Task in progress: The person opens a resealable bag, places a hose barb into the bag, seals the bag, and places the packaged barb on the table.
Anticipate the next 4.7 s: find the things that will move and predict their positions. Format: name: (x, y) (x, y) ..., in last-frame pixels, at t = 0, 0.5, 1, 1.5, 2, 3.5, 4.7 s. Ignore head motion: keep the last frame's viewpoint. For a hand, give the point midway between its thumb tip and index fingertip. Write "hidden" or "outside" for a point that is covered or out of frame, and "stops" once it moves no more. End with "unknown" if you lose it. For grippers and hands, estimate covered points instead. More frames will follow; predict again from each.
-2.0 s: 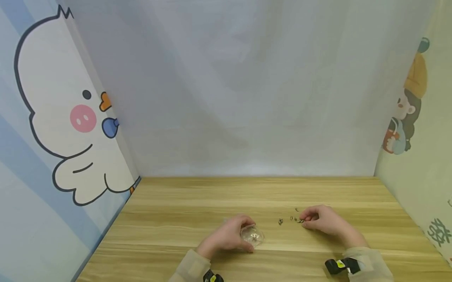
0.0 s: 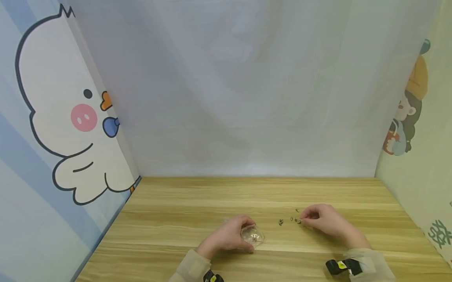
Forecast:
small metal fitting: (301, 219) (287, 219) (271, 227) (259, 231) (256, 232) hidden hidden
right hand: (294, 216) (282, 217) (266, 224) (255, 227) (252, 227) (254, 226) (261, 222)

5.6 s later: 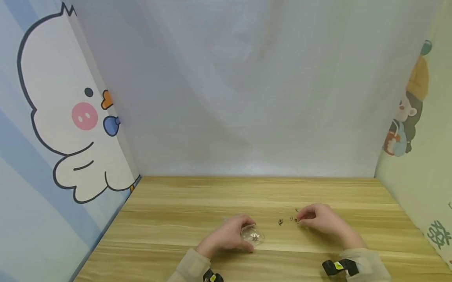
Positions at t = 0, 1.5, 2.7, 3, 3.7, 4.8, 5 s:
small metal fitting: (299, 222) (299, 223) (287, 225) (278, 227) (259, 233) (254, 236) (254, 236)
right hand: (291, 216) (292, 220) (282, 221) (273, 223) (255, 229) (250, 231) (251, 231)

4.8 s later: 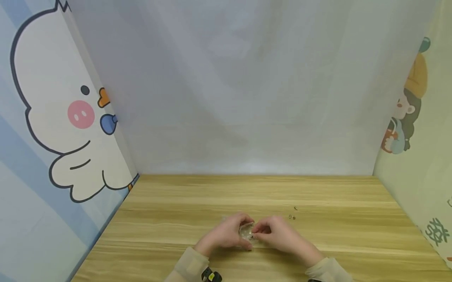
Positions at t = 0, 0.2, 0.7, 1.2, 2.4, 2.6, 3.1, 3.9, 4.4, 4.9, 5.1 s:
right hand: (249, 229) (249, 229) (249, 229) (254, 224) (287, 202) stops

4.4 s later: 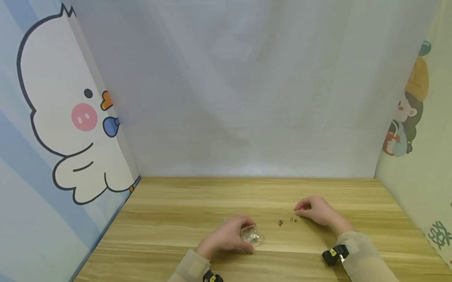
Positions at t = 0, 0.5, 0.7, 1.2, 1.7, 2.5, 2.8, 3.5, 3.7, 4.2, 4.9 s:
small metal fitting: (295, 211) (295, 210) (295, 209) (295, 210) (294, 209) (275, 219) (271, 222) (261, 230) (259, 231) stops
right hand: (288, 208) (288, 207) (288, 207) (289, 207) (288, 207) (271, 215) (267, 218) (257, 226) stops

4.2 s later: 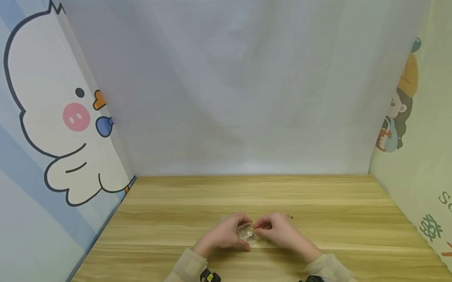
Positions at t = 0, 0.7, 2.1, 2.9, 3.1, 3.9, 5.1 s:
right hand: (250, 225) (251, 225) (257, 221) (277, 208) (279, 207) (284, 212) (285, 215)

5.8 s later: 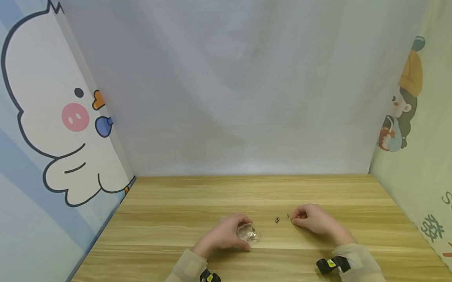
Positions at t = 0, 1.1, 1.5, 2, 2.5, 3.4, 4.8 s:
small metal fitting: (292, 219) (273, 228) (266, 230) (261, 231) (254, 232) hidden hidden
right hand: (286, 216) (268, 224) (262, 226) (256, 227) (250, 227) (250, 226) (260, 217)

